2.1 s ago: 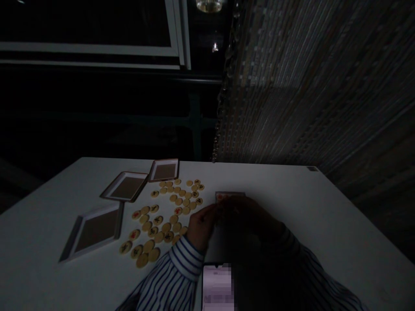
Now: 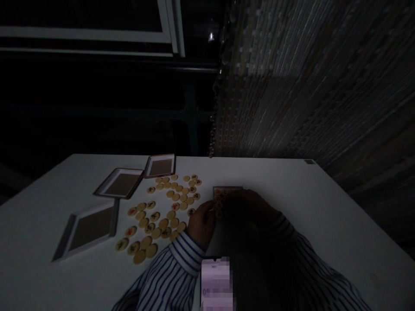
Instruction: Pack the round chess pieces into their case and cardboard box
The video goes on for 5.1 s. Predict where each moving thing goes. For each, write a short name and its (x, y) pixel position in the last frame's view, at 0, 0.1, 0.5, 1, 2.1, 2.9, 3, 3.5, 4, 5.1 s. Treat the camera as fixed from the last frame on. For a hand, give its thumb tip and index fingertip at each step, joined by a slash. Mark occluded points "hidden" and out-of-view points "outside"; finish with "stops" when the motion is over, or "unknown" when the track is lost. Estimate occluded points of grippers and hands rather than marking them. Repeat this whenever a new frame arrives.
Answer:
left hand: (213, 213)/(217, 202) (213, 213)/(218, 202) (213, 213)/(218, 202) (212, 212)/(216, 202) (212, 213)/(216, 203) (218, 220)/(218, 203) stops

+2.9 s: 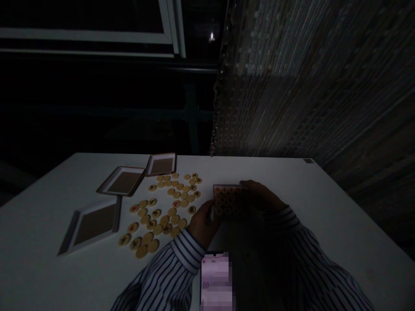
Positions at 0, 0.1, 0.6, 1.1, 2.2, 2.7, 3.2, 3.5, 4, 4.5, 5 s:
left hand: (218, 216)/(218, 201) (218, 218)/(218, 201) (216, 218)/(218, 202) (215, 217)/(217, 202) (217, 217)/(218, 202) (217, 216)/(218, 202) (217, 217)/(218, 203) (217, 215)/(218, 202) (213, 214)/(212, 202) (197, 226)/(199, 214) (165, 229)/(166, 220)
right hand: (245, 192)/(239, 183) (244, 193)/(238, 184) (244, 193)/(238, 186) (244, 193)/(238, 188) (231, 201)/(230, 196) (225, 208)/(225, 205) (224, 209)/(224, 207) (229, 204)/(228, 197) (235, 199)/(228, 191) (224, 199)/(217, 191) (210, 205)/(204, 200)

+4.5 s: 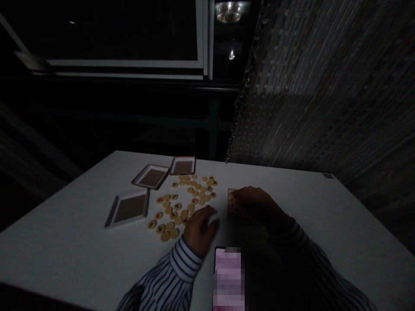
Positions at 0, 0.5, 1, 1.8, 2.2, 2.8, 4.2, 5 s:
round wooden chess piece: hidden hidden hidden hidden hidden (173, 216) (196, 211) (222, 209)
left hand: (214, 221)/(216, 211) (187, 219)/(188, 212) (170, 218)/(170, 211) (167, 222)/(170, 213) (166, 222)/(170, 213) (164, 222)/(169, 213) (194, 211)/(195, 207) (218, 206)/(219, 206)
right hand: (239, 201)/(233, 193) (226, 204)/(220, 200) (203, 209)/(200, 205) (173, 218)/(175, 212) (170, 217)/(174, 213) (170, 216)/(176, 213) (197, 216)/(197, 209) (225, 214)/(221, 206)

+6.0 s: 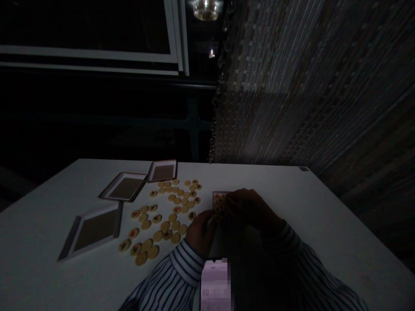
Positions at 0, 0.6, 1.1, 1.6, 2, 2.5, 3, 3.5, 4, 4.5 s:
right hand: (231, 207)/(228, 200) (235, 208)/(234, 204) (233, 212)/(235, 208) (234, 213)/(238, 211) (235, 213)/(238, 212) (236, 213)/(238, 213) (234, 214)/(237, 212) (236, 213)/(239, 213) (237, 212)/(240, 213) (245, 205)/(243, 203)

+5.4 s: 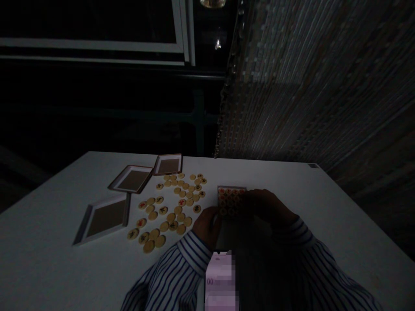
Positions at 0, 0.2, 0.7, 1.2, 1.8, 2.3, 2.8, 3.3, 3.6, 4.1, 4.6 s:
round wooden chess piece: (173, 225) (173, 225) hidden hidden hidden hidden hidden (173, 221) (176, 219) (188, 216) (206, 211)
left hand: (219, 217)/(221, 211) (218, 218)/(221, 212) (207, 219)/(211, 218) (168, 226)/(170, 218) (171, 232)/(169, 223) (167, 234)/(168, 222) (164, 230)/(166, 221) (163, 227)/(165, 218) (171, 224)/(173, 217) (184, 219)/(186, 213) (203, 214)/(204, 209)
right hand: (247, 202)/(246, 202) (245, 202)/(245, 203) (243, 203)/(240, 202) (228, 200)/(224, 198) (188, 222)/(189, 222) (172, 228)/(177, 222) (170, 227)/(174, 221) (172, 225)/(175, 218) (175, 223)/(178, 218) (190, 222)/(190, 214) (208, 212)/(208, 211)

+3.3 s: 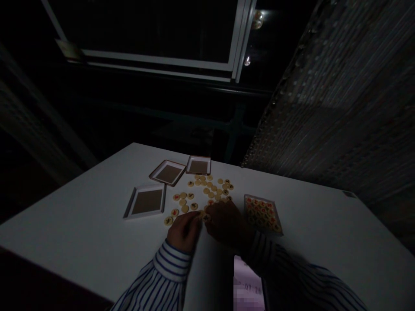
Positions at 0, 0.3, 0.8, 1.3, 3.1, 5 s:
round wooden chess piece: (207, 218) (212, 216) (224, 216) (241, 215) (256, 214) (251, 220)
left hand: (198, 221)/(199, 213) (208, 219)/(207, 214) (222, 218)/(221, 213) (239, 217)/(238, 213) (254, 212)/(252, 210) (247, 219)/(247, 211)
right hand: (207, 221)/(209, 215) (213, 219)/(214, 216) (228, 221)/(227, 215) (245, 217)/(243, 216) (261, 218)/(256, 213) (279, 219)/(276, 216)

